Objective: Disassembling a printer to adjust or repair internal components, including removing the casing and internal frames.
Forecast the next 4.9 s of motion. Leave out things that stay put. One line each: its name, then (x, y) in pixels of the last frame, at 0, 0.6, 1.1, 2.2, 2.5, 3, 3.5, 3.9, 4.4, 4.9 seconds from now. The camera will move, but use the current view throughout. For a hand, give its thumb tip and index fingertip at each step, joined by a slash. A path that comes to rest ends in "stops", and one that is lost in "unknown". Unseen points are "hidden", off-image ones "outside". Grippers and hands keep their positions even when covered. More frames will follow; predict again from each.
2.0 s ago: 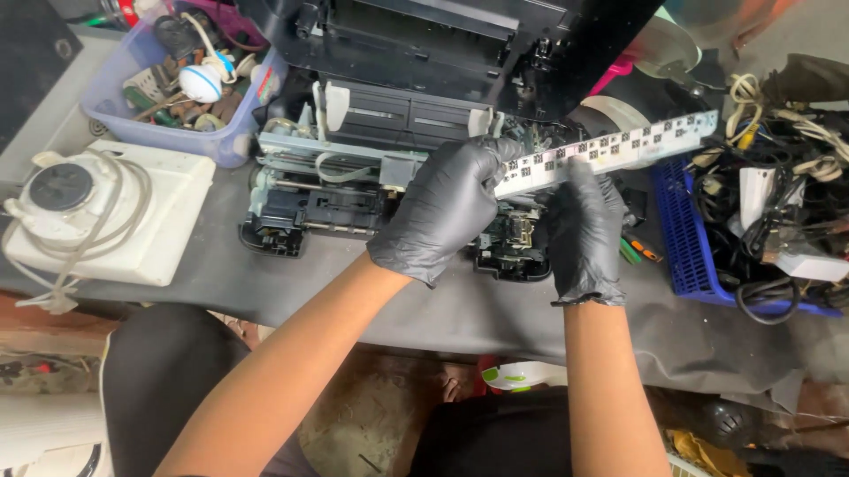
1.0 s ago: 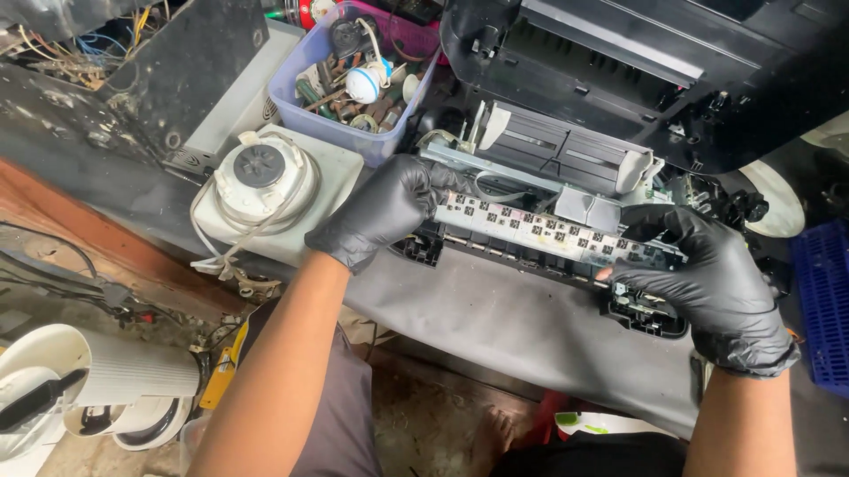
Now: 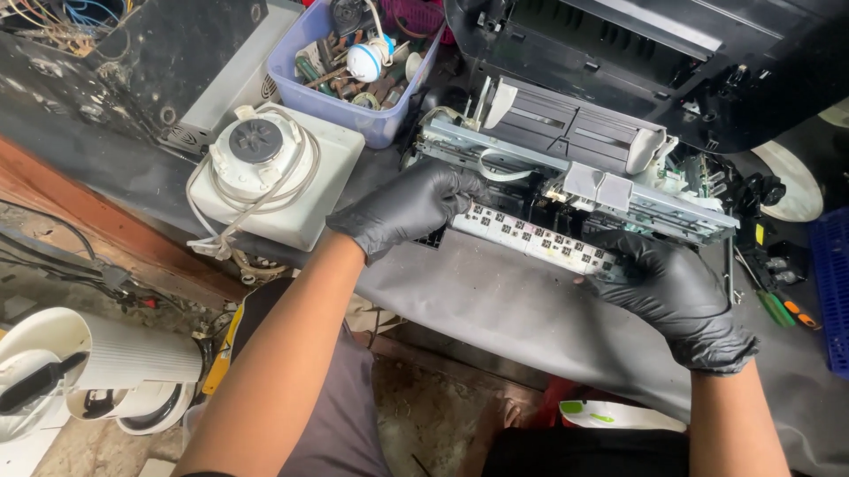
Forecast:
perforated metal roller plate: (533, 240) (547, 232) (543, 267) (526, 253) (527, 256) (527, 251) (542, 246) (540, 245) stops
left hand: (467, 203)/(494, 197) (468, 178)/(486, 178) (488, 179)/(494, 177) (449, 203)/(463, 209) (426, 196)/(480, 198) (456, 218)/(484, 210) (457, 228)/(485, 211) (451, 227)/(485, 214) (451, 235)/(487, 202) (449, 227)/(459, 213)
right hand: (592, 276)/(594, 236) (597, 281)/(599, 243) (595, 302)/(587, 267) (567, 292)/(580, 253) (570, 291)/(582, 256) (562, 292)/(579, 259) (591, 281)/(599, 249) (590, 282)/(601, 244) (589, 278)/(604, 242) (589, 272)/(596, 234)

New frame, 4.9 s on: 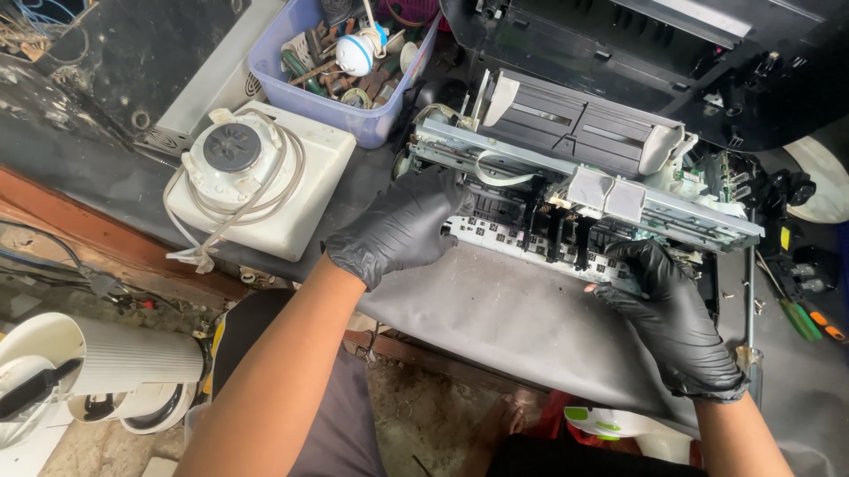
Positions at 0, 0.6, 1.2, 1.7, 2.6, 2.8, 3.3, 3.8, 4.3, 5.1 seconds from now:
perforated metal roller plate: (541, 249) (541, 249) (537, 247) (541, 250) (488, 231) (498, 237) (503, 240) stops
left hand: (445, 234)/(456, 219) (438, 231)/(460, 216) (446, 239)/(447, 218) (466, 245)/(483, 214) (603, 286)/(600, 265) (612, 292)/(616, 261) (623, 297)/(622, 266) (611, 296)/(616, 265) (611, 296)/(619, 264) (611, 297)/(614, 270)
right hand: (597, 285)/(606, 243) (594, 287)/(606, 246) (588, 286)/(603, 248) (593, 293)/(601, 249) (641, 313)/(648, 267) (631, 310)/(641, 274) (633, 308)/(640, 272) (640, 309)/(646, 272) stops

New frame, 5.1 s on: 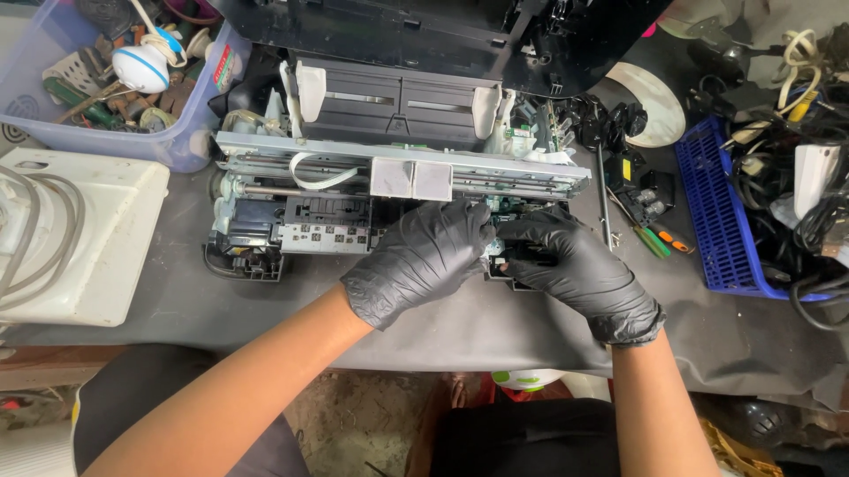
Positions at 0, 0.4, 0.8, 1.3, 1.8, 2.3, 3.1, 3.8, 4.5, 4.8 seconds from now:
perforated metal roller plate: (356, 240) (355, 238) (354, 238) (354, 237) (381, 240) (377, 241) (381, 239) (384, 239) (384, 239) (375, 239)
small metal screw: hidden hidden hidden hidden (621, 237) (628, 228) (640, 213) (620, 215) (571, 214) (544, 227)
left hand: (471, 268)/(466, 241) (481, 271)/(478, 232) (486, 262)/(480, 231) (488, 265)/(485, 227) (569, 279)/(568, 246) (592, 273)/(587, 237) (601, 236)/(596, 222) (621, 216)/(603, 221) (572, 215)/(552, 220) (512, 228)/(505, 219)
right hand: (494, 270)/(494, 236) (497, 276)/(494, 239) (498, 272)/(495, 236) (497, 265)/(496, 228) (659, 227)/(654, 214) (626, 232)/(620, 220) (635, 212)/(633, 204) (610, 215)/(614, 208) (567, 217)/(573, 207) (540, 225)/(543, 216)

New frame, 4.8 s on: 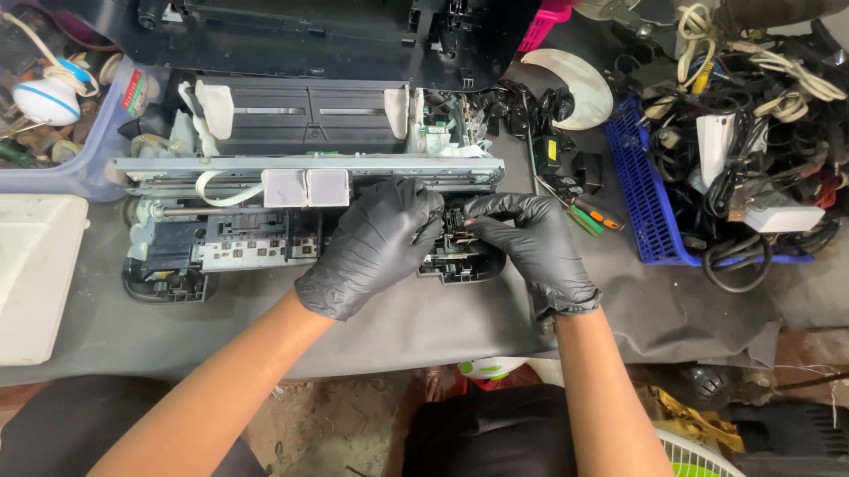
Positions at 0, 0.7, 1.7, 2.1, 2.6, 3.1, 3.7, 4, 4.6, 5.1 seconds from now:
small metal screw: (466, 221) (455, 229) (429, 248) (423, 250) (426, 249) (424, 247) (424, 246) (425, 242) (427, 235) (429, 229)
left hand: (434, 225)/(426, 218) (420, 248)/(412, 223) (414, 262)/(411, 237) (408, 268)/(414, 229) (410, 265)/(418, 224) stops
right hand: (461, 220)/(464, 211) (452, 226)/(455, 219) (423, 250)/(423, 240) (421, 246)/(418, 235) (427, 247)/(425, 235) (420, 249)/(416, 237) (419, 247)/(420, 241) (412, 246)/(415, 241) (426, 249)/(427, 245) (421, 237)/(423, 232)

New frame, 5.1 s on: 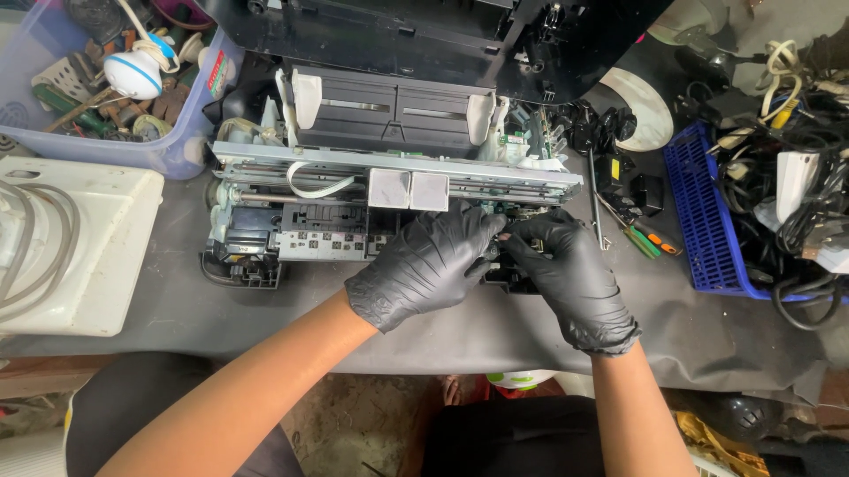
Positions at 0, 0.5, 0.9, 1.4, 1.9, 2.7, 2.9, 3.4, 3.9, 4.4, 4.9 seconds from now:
right hand: (492, 243)/(493, 238) (482, 258)/(484, 254) (490, 252)/(490, 250) (488, 253)/(487, 246) (485, 252)/(486, 251) (486, 247)/(490, 254) (497, 232)/(498, 239) (486, 255)/(488, 257) (503, 241)/(499, 240) (486, 250)/(488, 246) (488, 253)/(488, 249)

